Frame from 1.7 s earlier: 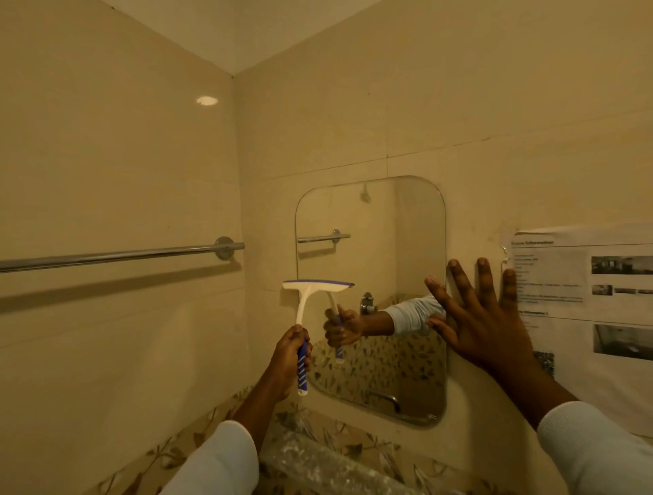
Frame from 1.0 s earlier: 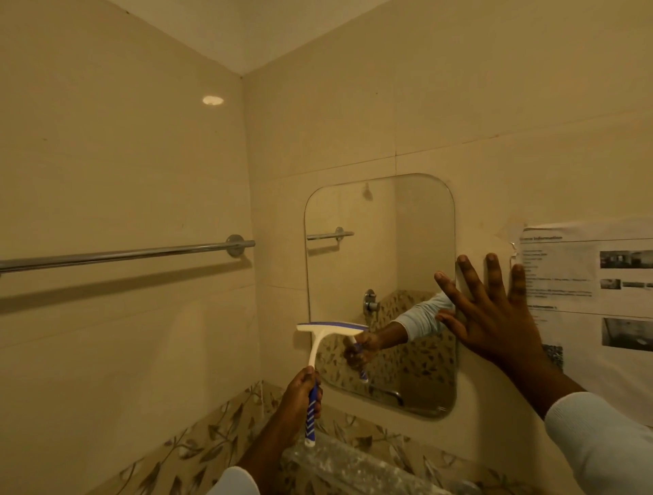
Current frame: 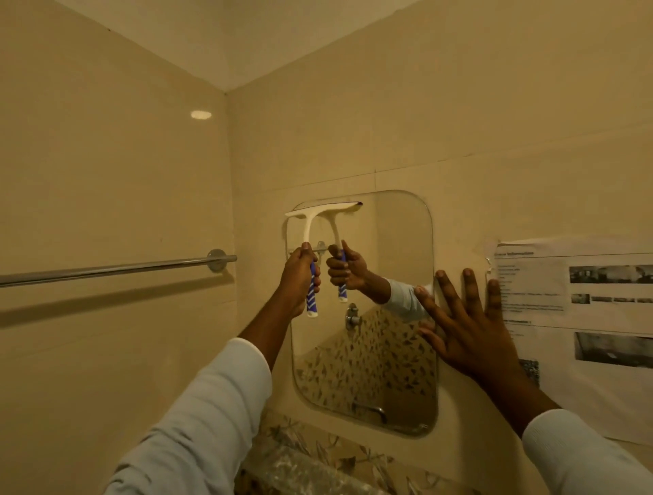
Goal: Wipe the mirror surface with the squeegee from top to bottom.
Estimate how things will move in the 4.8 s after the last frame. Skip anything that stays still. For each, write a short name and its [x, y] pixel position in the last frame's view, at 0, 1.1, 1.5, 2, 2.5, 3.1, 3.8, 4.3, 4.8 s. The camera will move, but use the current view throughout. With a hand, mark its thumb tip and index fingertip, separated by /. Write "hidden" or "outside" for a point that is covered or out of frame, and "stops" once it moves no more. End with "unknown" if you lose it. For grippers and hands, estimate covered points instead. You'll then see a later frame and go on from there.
white squeegee with blue handle: [307, 243] [317, 362] [316, 413] [319, 438] [315, 445] [266, 297] [286, 271] [284, 328] [284, 382]
left hand: [308, 248]/[317, 262] [318, 375]/[327, 388] [316, 429]/[325, 441] [317, 452]/[326, 467] [312, 457]/[319, 473] [266, 301]/[281, 315] [287, 274]/[294, 288] [284, 334]/[291, 349] [283, 389]/[289, 404]

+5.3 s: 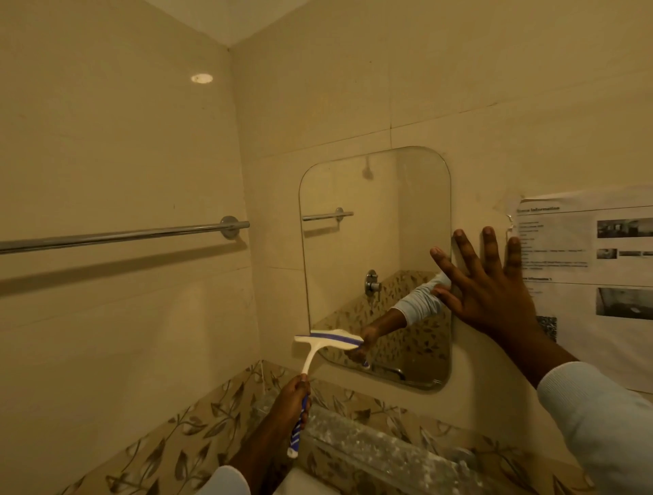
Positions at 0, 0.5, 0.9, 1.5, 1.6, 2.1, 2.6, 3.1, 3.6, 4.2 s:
white squeegee with blue handle: [305, 373] [300, 392] [302, 305] [332, 211] [339, 205] [351, 219] [357, 291] [362, 351] [371, 392] [372, 416]
left hand: [304, 380]/[313, 394] [296, 401]/[305, 411] [302, 314]/[311, 326] [330, 215]/[341, 233] [337, 208]/[348, 226] [350, 223]/[360, 238] [357, 298]/[369, 310] [362, 357]/[372, 363] [373, 398]/[381, 410] [371, 418]/[378, 421]

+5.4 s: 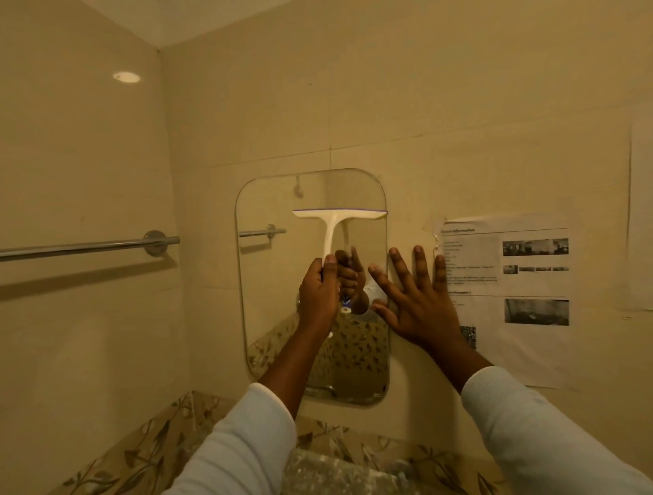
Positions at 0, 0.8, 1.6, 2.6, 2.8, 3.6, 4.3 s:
white squeegee with blue handle: [328, 252] [319, 309] [330, 295] [326, 374] [319, 391] [309, 275] [293, 232]
left hand: [330, 257]/[341, 268] [320, 314]/[331, 318] [331, 301]/[342, 306] [329, 379]/[335, 394] [321, 398]/[328, 410] [311, 278]/[320, 293] [294, 233]/[305, 250]
right hand: [376, 304]/[380, 262] [375, 305]/[379, 263] [396, 290]/[407, 255] [380, 302]/[389, 260] stops

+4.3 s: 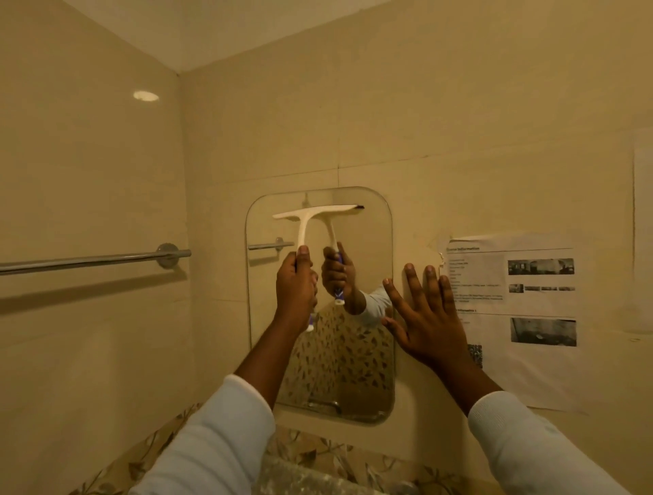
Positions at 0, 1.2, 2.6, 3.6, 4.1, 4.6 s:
white squeegee with blue handle: [301, 247] [300, 384] [332, 443] [281, 276] [270, 247] [259, 330]
left hand: [303, 249]/[312, 265] [302, 390]/[311, 401] [334, 450]/[342, 457] [283, 279]/[293, 295] [271, 248]/[280, 266] [263, 332]/[268, 351]

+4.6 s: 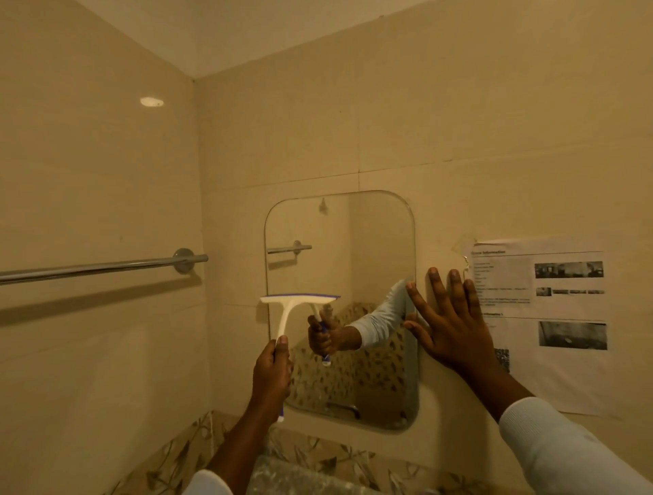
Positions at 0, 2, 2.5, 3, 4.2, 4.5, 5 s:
white squeegee with blue handle: [281, 336] [275, 252] [301, 242] [340, 244] [443, 266] [329, 285] [276, 308]
left hand: [284, 338]/[290, 357] [292, 385]/[291, 368] [293, 389]/[290, 377] [289, 375]/[282, 368] [287, 382]/[278, 365] [293, 386]/[276, 363] [288, 423]/[284, 383]
right hand: [409, 323]/[418, 282] [300, 254]/[288, 238] [327, 247]/[317, 233] [375, 249]/[358, 227] [490, 278]/[471, 243] [367, 300]/[351, 269] [307, 317]/[289, 289]

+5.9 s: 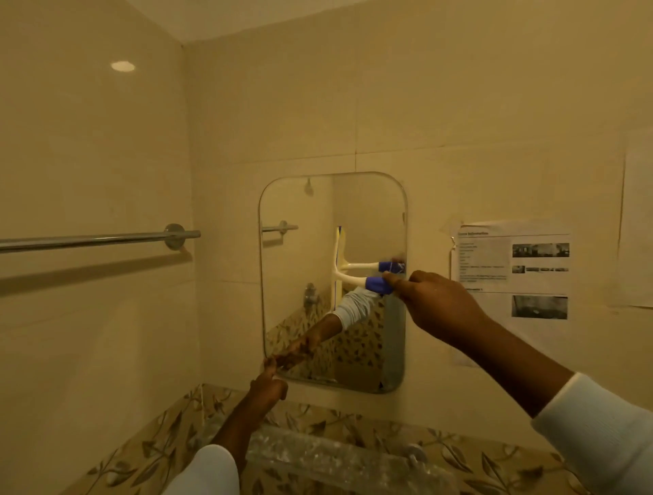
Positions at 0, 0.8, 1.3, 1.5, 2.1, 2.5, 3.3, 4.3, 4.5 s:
white squeegee with blue handle: [366, 283] [411, 306] [291, 306] [286, 304] [293, 315] [310, 325] [423, 372] [288, 370] [291, 368]
left hand: [280, 394]/[270, 355] [276, 396]/[269, 354] [268, 391]/[275, 342] [260, 390]/[268, 346] [228, 342]/[247, 306] [258, 313]/[259, 254] [272, 309]/[263, 255] [276, 304]/[267, 255] [276, 304]/[267, 255]
right hand: [399, 294]/[383, 261] [451, 338]/[438, 301] [317, 317]/[309, 294] [314, 316]/[303, 292] [321, 325]/[308, 300] [338, 341]/[325, 310] [472, 426]/[451, 373] [318, 381]/[306, 361] [321, 381]/[311, 358]

